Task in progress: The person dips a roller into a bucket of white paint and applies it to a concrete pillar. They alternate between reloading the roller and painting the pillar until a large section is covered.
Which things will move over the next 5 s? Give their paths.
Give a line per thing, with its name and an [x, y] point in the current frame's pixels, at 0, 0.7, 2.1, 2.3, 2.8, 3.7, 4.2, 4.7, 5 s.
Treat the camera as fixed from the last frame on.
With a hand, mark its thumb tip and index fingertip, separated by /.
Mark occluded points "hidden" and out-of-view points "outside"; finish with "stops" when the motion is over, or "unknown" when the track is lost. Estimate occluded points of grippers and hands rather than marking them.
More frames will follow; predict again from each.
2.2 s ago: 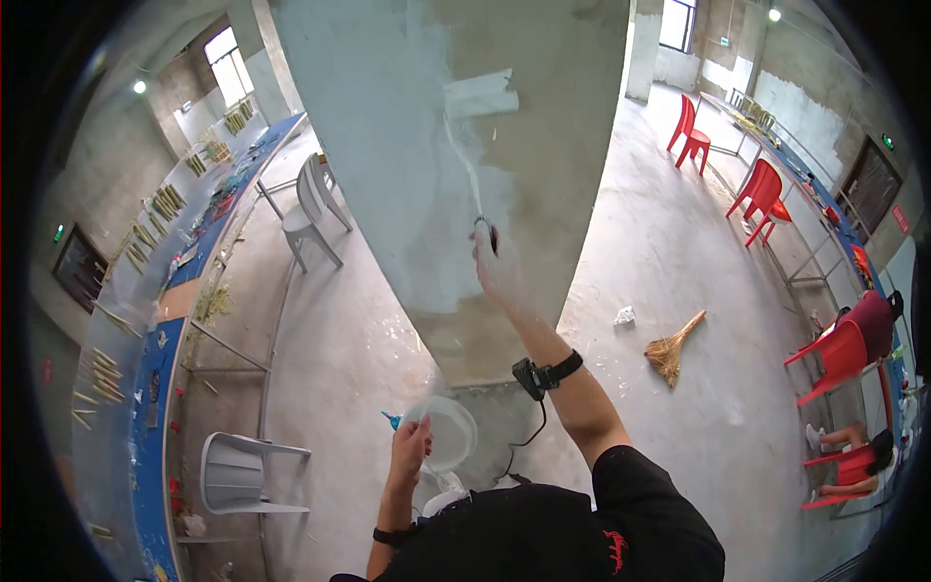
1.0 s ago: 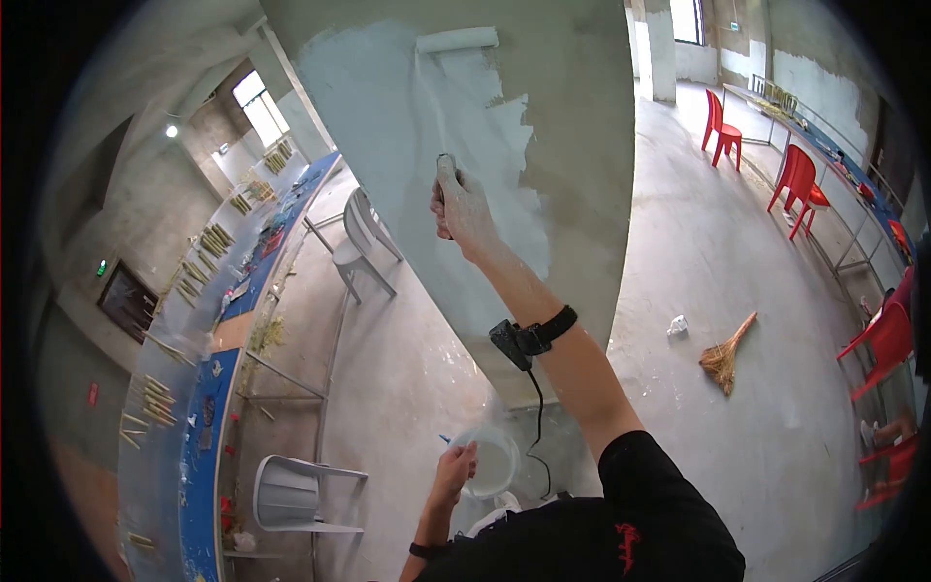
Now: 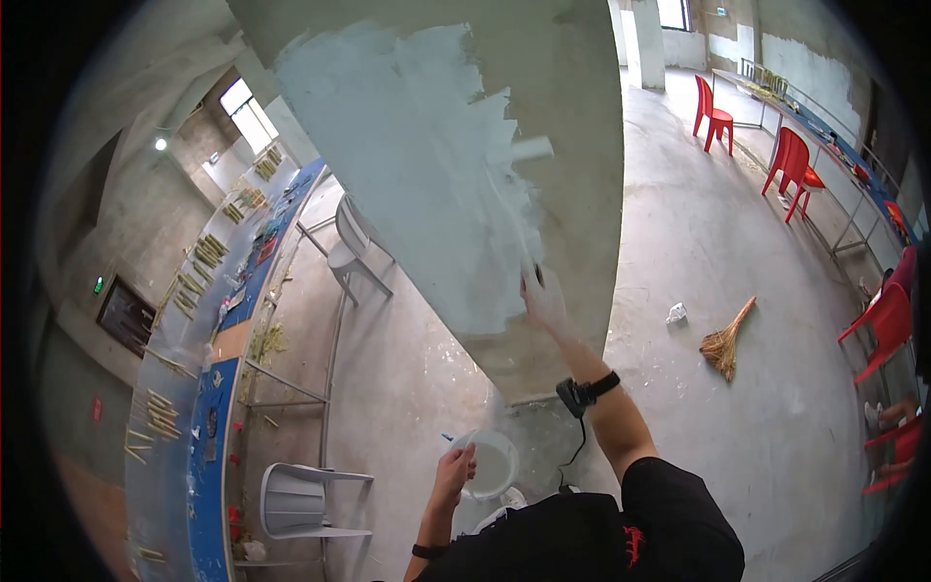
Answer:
small paint roller with black handle: [512, 215] [511, 261] [534, 309] [535, 307] [469, 120] [525, 302] [452, 179] [441, 169] [478, 264]
white plastic paint bucket: [486, 463] [487, 463] [491, 468] [497, 468] [489, 467] [489, 467] [460, 463] [412, 453] [396, 456]
left hand: [472, 446]/[476, 456] [473, 447]/[477, 457] [476, 454]/[480, 464] [479, 454]/[483, 466] [476, 454]/[479, 465] [476, 453]/[480, 465] [444, 441]/[453, 450] [409, 435]/[416, 444] [390, 433]/[398, 444]
right hand: [524, 264]/[522, 279] [523, 303]/[524, 326] [542, 340]/[541, 365] [544, 340]/[541, 362] [491, 179]/[493, 212] [536, 342]/[537, 362] [470, 226]/[477, 254] [460, 218]/[458, 251] [488, 296]/[485, 324]

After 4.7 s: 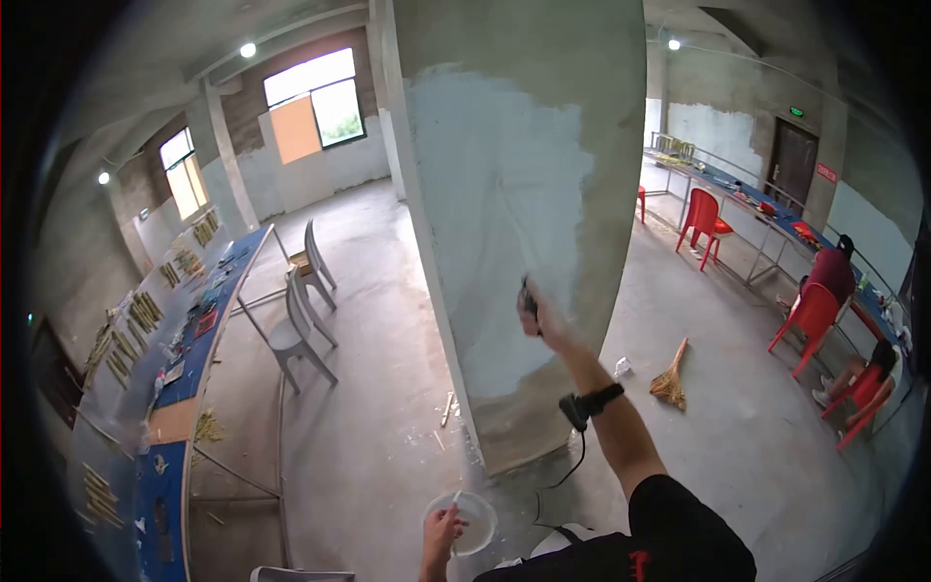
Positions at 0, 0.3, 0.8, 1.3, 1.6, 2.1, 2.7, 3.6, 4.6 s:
small paint roller with black handle: [515, 230] [524, 320] [520, 145] [521, 316] [525, 330] [500, 150] [505, 307] [512, 152] [538, 395]
white plastic paint bucket: [461, 522] [443, 530] [454, 528] [464, 522] [466, 517] [474, 520] [462, 517] [459, 517] [474, 508]
left hand: [456, 504]/[461, 513] [433, 508]/[440, 518] [436, 507]/[445, 518] [449, 500]/[457, 511] [451, 498]/[458, 509] [456, 498]/[464, 509] [450, 498]/[456, 510] [442, 499]/[450, 510] [460, 494]/[465, 504]
right hand: [531, 273]/[527, 304] [537, 347]/[534, 374] [535, 196]/[527, 227] [535, 348]/[533, 373] [536, 357]/[535, 383] [510, 202]/[508, 236] [521, 339]/[519, 368] [526, 206]/[526, 239] [550, 419]/[555, 441]

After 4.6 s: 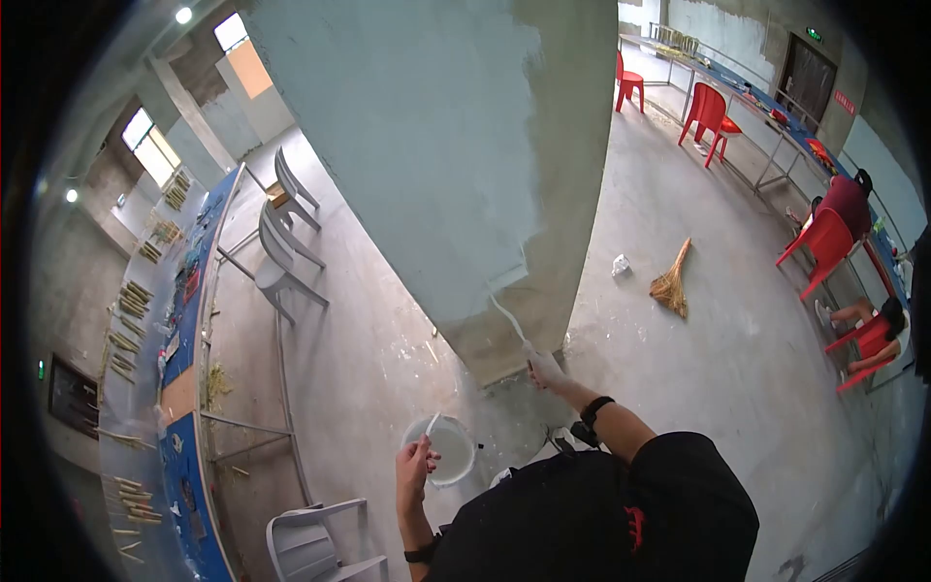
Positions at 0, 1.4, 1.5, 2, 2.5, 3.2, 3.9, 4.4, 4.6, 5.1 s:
small paint roller with black handle: [509, 316] [533, 303] [534, 282] [530, 310] [530, 256] [522, 222] [534, 287] [529, 140] [526, 70] [540, 247]
white plastic paint bucket: [441, 450] [444, 453] [446, 451] [448, 449] [451, 447] stops
right hand: [524, 344]/[530, 368] [552, 332]/[555, 351] [551, 314]/[555, 336] [549, 337]/[552, 362] [550, 295]/[551, 321] [550, 264]/[554, 293] [556, 316]/[558, 341] [554, 189]/[551, 228] [554, 128]/[549, 171] [561, 284]/[562, 313]

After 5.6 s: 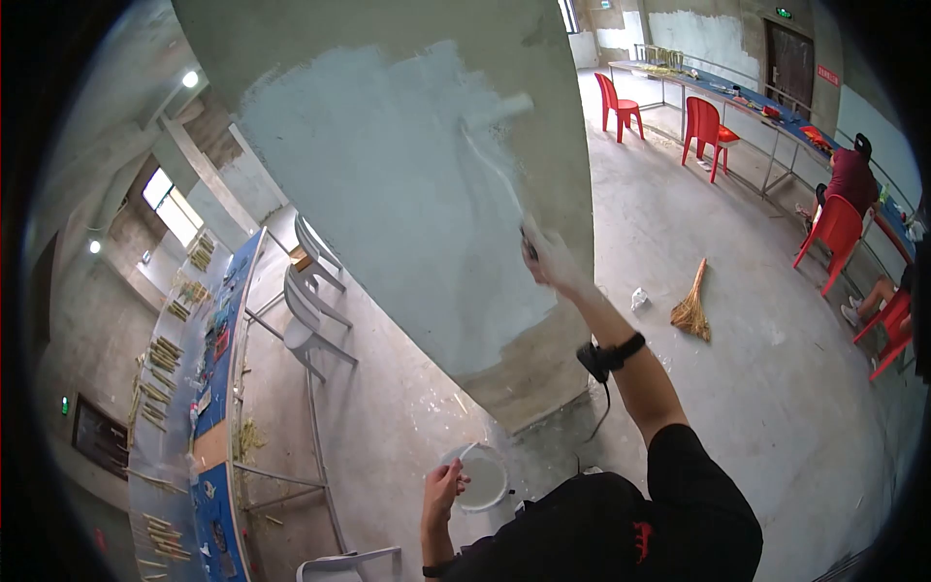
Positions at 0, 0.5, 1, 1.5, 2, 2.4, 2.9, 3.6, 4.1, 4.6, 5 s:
small paint roller with black handle: [498, 172] [473, 135] [533, 321] [475, 198] [425, 86] [500, 286] [506, 295] [418, 185] [511, 335] [409, 91] [438, 161]
right hand: [527, 223]/[532, 257] [491, 217]/[484, 214] [552, 347]/[557, 372] [490, 252]/[500, 279] [448, 137]/[460, 178] [520, 329]/[531, 354] [524, 332]/[532, 352] [447, 236]/[460, 270] [531, 362]/[539, 388] [442, 143]/[451, 184] [465, 214]/[472, 252]

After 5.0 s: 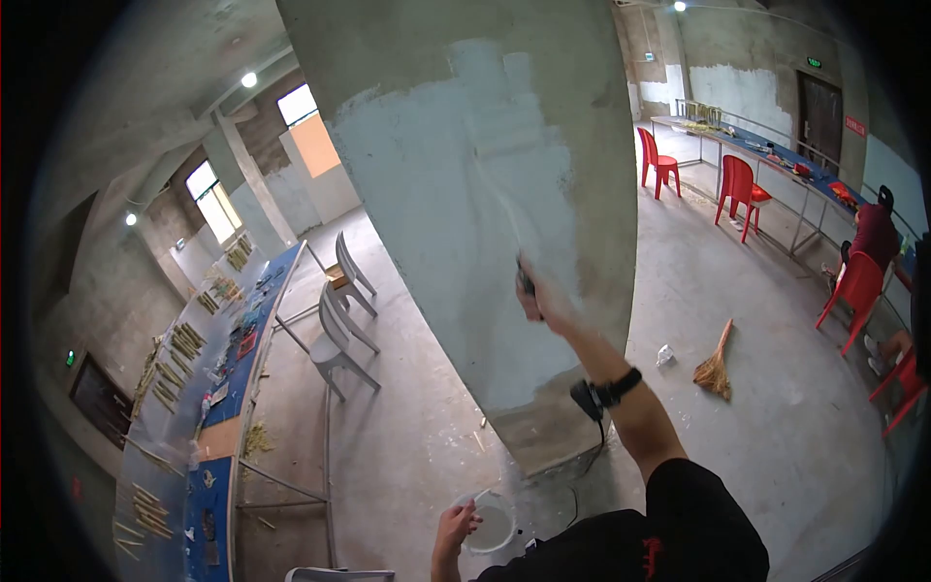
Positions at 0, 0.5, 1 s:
small paint roller with black handle: [505, 204] [533, 308] [505, 108]
right hand: [525, 256]/[527, 292] [551, 342]/[551, 373] [529, 162]/[530, 202]

